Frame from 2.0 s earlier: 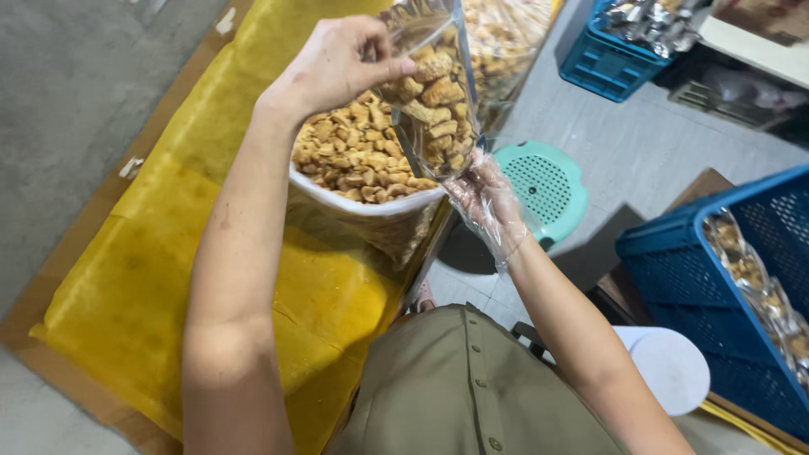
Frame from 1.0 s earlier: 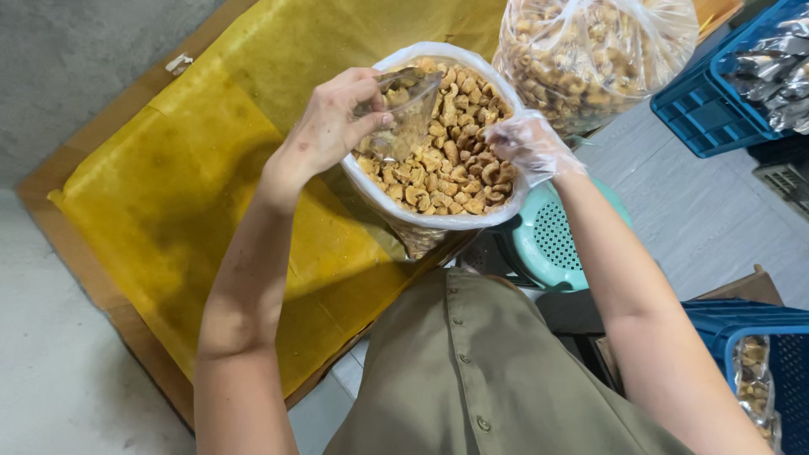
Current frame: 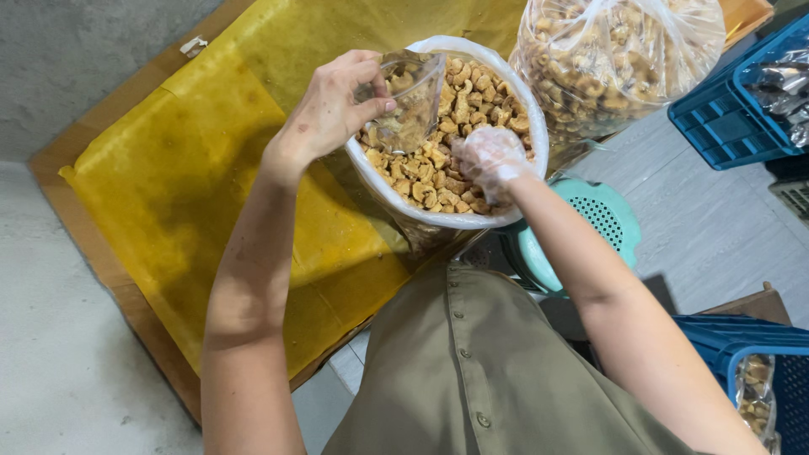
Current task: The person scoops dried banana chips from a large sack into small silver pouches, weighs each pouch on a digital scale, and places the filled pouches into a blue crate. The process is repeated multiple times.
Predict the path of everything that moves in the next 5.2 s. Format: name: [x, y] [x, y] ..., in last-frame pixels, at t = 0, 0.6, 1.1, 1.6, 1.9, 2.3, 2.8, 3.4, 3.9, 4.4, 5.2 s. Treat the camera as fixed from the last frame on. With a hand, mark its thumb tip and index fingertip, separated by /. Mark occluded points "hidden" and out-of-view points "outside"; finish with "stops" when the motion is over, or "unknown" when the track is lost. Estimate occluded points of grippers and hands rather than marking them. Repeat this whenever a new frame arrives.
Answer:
clear-front silver pouch of chips: [406, 100] [399, 104] [402, 115] [408, 118] [440, 160] [454, 241] [476, 262] [607, 328] outside outside outside
left hand: [393, 106]/[376, 97] [389, 105]/[371, 99] [393, 108]/[385, 97] [398, 98]/[388, 96] [414, 109]/[399, 109] [440, 172]/[431, 170] [503, 186]/[491, 179] [569, 226]/[550, 211] outside/[777, 352] outside outside
right hand: [462, 159]/[472, 166] [443, 147]/[438, 138] [423, 73]/[391, 50] [456, 57]/[410, 60] [451, 105]/[452, 99] [472, 174]/[469, 164] [511, 192]/[500, 191] [651, 278]/[635, 281] outside outside outside

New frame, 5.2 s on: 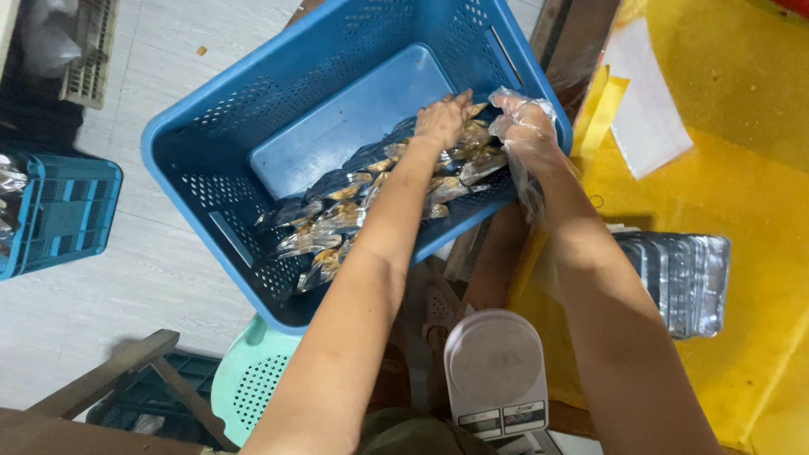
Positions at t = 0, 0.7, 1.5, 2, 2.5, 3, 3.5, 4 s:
clear-front silver pouch of chips: [477, 116] [453, 95] [453, 95] hidden hidden hidden hidden hidden
silver zip pouch: hidden hidden [567, 139] [437, 183] outside outside outside outside
left hand: [466, 113]/[468, 90] [554, 163]/[515, 141] [546, 139]/[536, 128] [374, 212]/[386, 201] outside outside outside outside
right hand: [500, 124]/[495, 101] [552, 94]/[551, 72] [570, 91]/[560, 72] [507, 174]/[494, 143] outside outside outside outside

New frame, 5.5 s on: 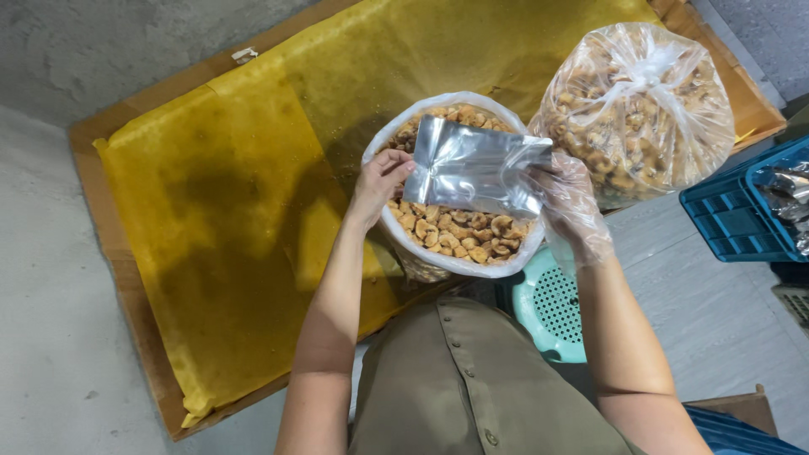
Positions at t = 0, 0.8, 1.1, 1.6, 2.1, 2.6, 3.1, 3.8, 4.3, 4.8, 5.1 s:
silver zip pouch: [478, 167] [494, 172] [488, 160] [483, 158] [474, 145] [474, 159] [477, 165] [478, 168] [472, 167] stops
left hand: [410, 163]/[410, 161] [433, 168]/[419, 131] [406, 149]/[411, 127] [409, 168]/[407, 140] [382, 151]/[405, 138] [460, 188]/[455, 157] [459, 204]/[458, 167] [458, 202]/[462, 173] [457, 181]/[460, 171] stops
right hand: [523, 173]/[522, 164] [532, 180]/[533, 176] [544, 175]/[548, 164] [529, 163]/[558, 154] [528, 178]/[517, 169] [466, 190]/[461, 179] [462, 193]/[465, 173] [460, 193]/[468, 169] [459, 194]/[462, 171] stops

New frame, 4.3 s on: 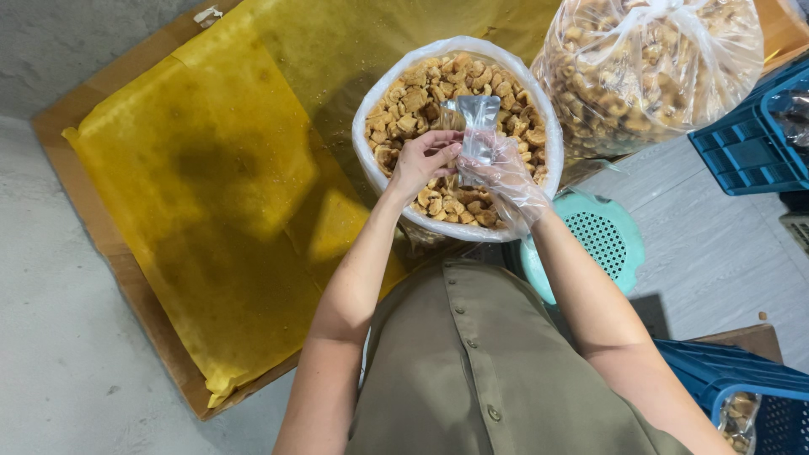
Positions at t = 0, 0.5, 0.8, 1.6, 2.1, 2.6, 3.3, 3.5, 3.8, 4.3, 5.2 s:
silver zip pouch: [471, 129] [472, 128] [470, 127] [470, 125] [472, 131] [463, 136] [476, 130] [480, 139] [469, 160] [490, 122] [507, 120]
left hand: [456, 147]/[459, 134] [456, 149]/[459, 134] [453, 146]/[459, 135] [457, 166]/[454, 133] [454, 177]/[456, 138] [442, 162]/[436, 133] [397, 138]/[406, 129] [396, 138]/[408, 132] [418, 140]/[417, 146] [392, 119]/[403, 125] [410, 126]/[415, 126]
right hand: [460, 160]/[461, 135] [461, 159]/[461, 135] [461, 161]/[460, 134] [461, 159]/[457, 134] [470, 155]/[467, 125] [467, 159]/[465, 128] [569, 151]/[546, 123] [568, 160]/[542, 133] [530, 184]/[506, 162] [566, 150]/[558, 127] [601, 149]/[583, 118]

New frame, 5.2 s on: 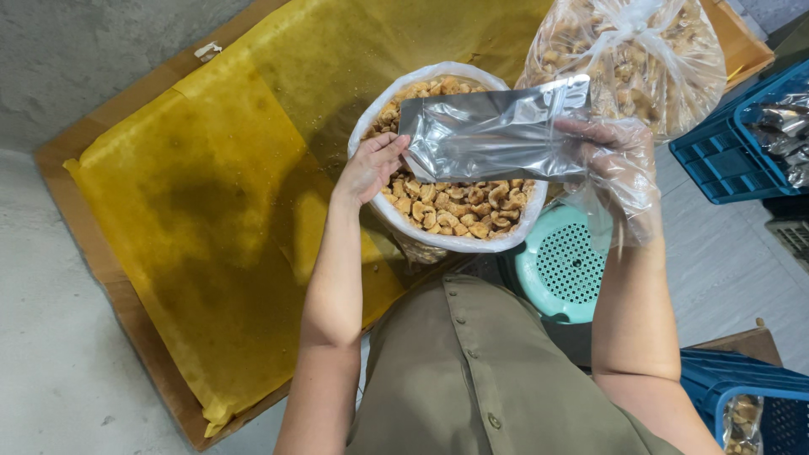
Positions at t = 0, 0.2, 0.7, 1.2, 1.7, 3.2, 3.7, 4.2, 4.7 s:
silver zip pouch: [493, 131] [486, 129] [484, 114] [490, 125] [479, 125] [462, 117] [429, 95] [353, 74] [374, 102]
left hand: [402, 141]/[408, 141] [408, 130]/[403, 118] [376, 107]/[371, 91] [396, 133]/[405, 132] [393, 139]/[403, 144] [444, 133]/[442, 129] [405, 92]/[429, 69] [306, 88]/[333, 39] [340, 104]/[357, 69]
right hand: [579, 154]/[561, 127] [523, 138]/[513, 133] [550, 129]/[536, 107] [563, 135]/[549, 113] [554, 133]/[545, 118] [469, 133]/[465, 123] [502, 85]/[497, 70] [400, 172]/[396, 135] [429, 159]/[439, 122]

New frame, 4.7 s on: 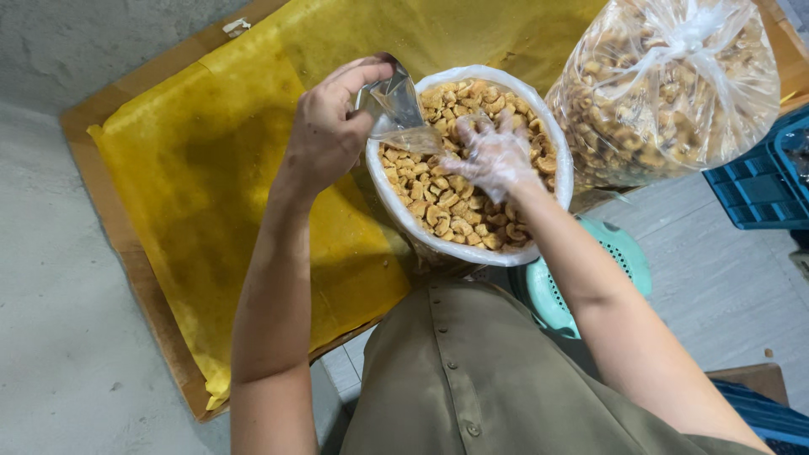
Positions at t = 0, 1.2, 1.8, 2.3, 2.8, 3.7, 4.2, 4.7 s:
silver zip pouch: [397, 107] [443, 117] [489, 133] [491, 128] [449, 93] [438, 90] [442, 94] [450, 114]
handful of dried banana chips: hidden [492, 172] [538, 78] [494, 77] hidden hidden hidden hidden
left hand: [360, 108]/[381, 70] [410, 133]/[435, 83] [506, 122]/[501, 69] [496, 111]/[498, 67] [428, 85]/[435, 35] [414, 87]/[419, 35] [415, 93]/[420, 37] [428, 122]/[439, 61]
right hand: [448, 163]/[462, 125] [480, 156]/[479, 138] [580, 33]/[546, 44] [528, 47]/[502, 48] [465, 195]/[461, 157] [433, 205]/[450, 146] [450, 199]/[457, 160] [481, 140]/[488, 130]

